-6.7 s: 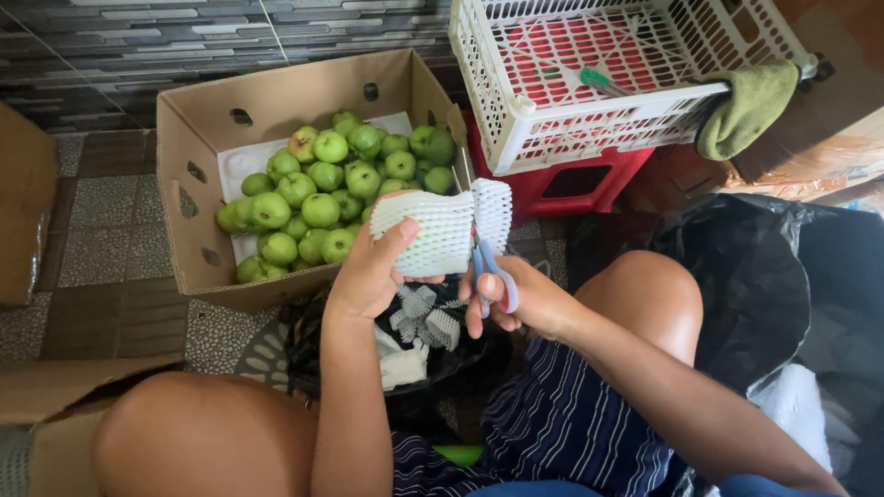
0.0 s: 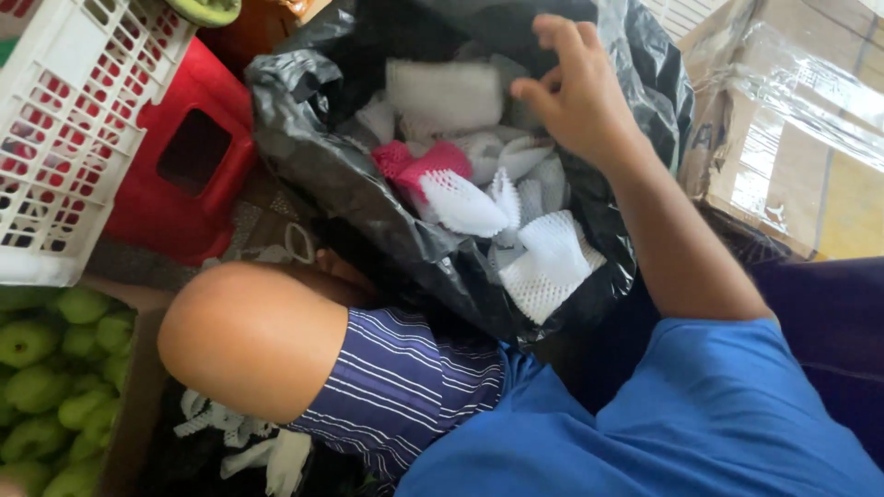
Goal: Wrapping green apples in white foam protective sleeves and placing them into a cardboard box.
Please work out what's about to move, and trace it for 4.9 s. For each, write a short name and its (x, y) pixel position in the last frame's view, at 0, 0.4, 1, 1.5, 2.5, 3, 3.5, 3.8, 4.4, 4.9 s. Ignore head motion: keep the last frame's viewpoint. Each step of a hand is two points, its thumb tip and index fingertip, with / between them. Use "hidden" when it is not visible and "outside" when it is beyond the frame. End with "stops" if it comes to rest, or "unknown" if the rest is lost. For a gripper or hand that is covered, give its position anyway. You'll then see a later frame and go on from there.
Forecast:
green apple: hidden outside outside outside outside outside (220, 490) (233, 495) outside (165, 462)
white foam net sleeve: (445, 95) (475, 158) (151, 366) (66, 417) outside outside (92, 370) (55, 318) (122, 307) (112, 337)
right hand: (522, 88)/(528, 46) (498, 152)/(498, 146) (127, 404)/(123, 377) (25, 462)/(12, 456) outside/(15, 344) outside (40, 391)/(19, 385) outside (62, 266)/(112, 345) (51, 298)/(94, 368)

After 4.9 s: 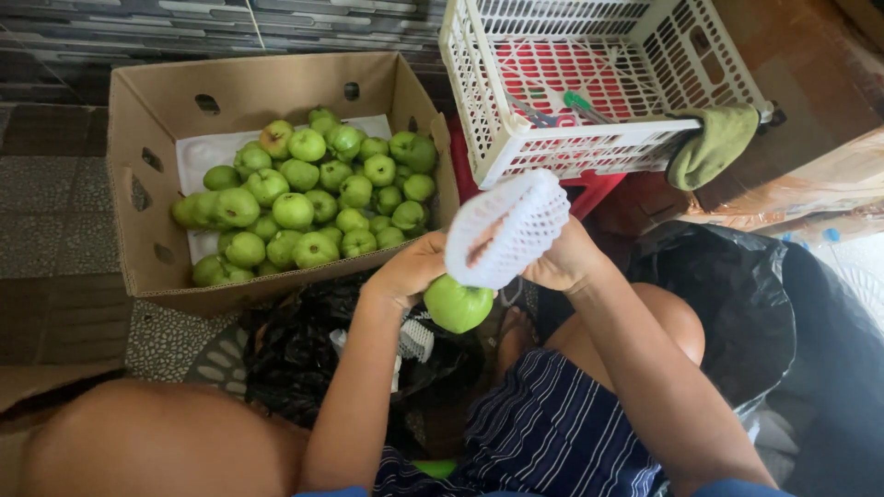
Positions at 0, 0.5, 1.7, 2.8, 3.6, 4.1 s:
green apple: (459, 300) (451, 281) (457, 315) (460, 332) (412, 218) (443, 215)
white foam net sleeve: (507, 229) (503, 187) (474, 185) (450, 213) (516, 211) (492, 225)
left hand: (471, 254)/(492, 255) (454, 228)/(494, 224) (494, 275)/(482, 267) (481, 281)/(475, 305) (404, 212)/(396, 187) (450, 216)/(426, 188)
right hand: (539, 197)/(507, 234) (527, 189)/(496, 222) (492, 180)/(462, 200) (438, 184)/(412, 197) (516, 183)/(488, 188) (486, 201)/(463, 199)

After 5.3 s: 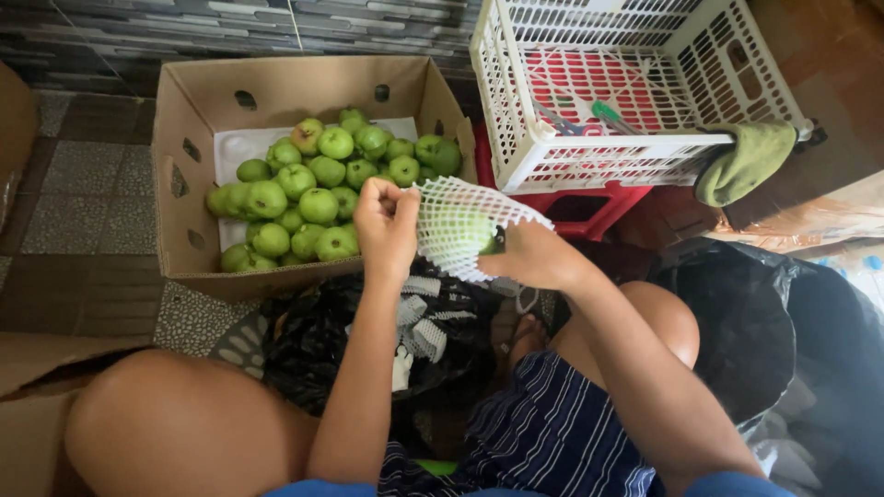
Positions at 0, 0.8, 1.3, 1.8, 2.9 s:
green apple: (459, 232) (503, 200) (495, 194) (474, 203) (480, 196)
white foam net sleeve: (470, 226) (501, 202) (498, 195) (472, 205) (484, 197)
left hand: (411, 192)/(401, 201) (449, 242)/(439, 217) (442, 216)/(446, 171) (434, 189)/(467, 179) (463, 194)/(460, 168)
right hand: (481, 212)/(473, 201) (528, 205)/(529, 204) (500, 202)/(495, 190) (488, 216)/(502, 189) (486, 231)/(484, 155)

